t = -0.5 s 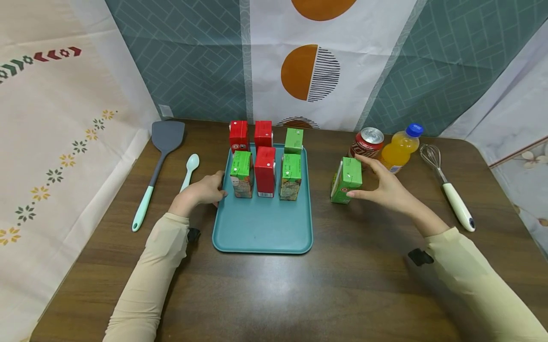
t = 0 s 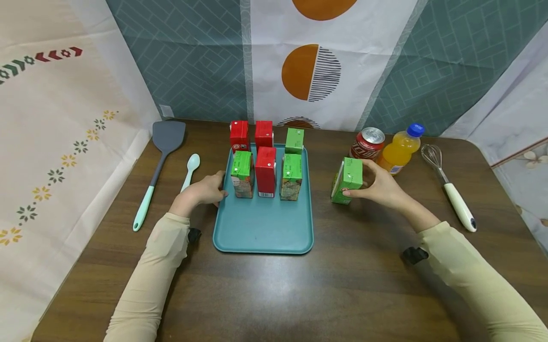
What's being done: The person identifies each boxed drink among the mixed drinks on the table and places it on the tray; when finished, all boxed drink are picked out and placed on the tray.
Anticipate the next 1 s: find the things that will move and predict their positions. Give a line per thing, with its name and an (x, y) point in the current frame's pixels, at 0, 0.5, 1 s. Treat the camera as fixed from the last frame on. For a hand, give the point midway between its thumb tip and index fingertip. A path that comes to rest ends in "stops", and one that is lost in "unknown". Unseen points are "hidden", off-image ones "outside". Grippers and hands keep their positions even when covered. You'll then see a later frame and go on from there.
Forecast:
green juice carton: (348, 181) (336, 186) hidden
right hand: (346, 177) (335, 184) unknown

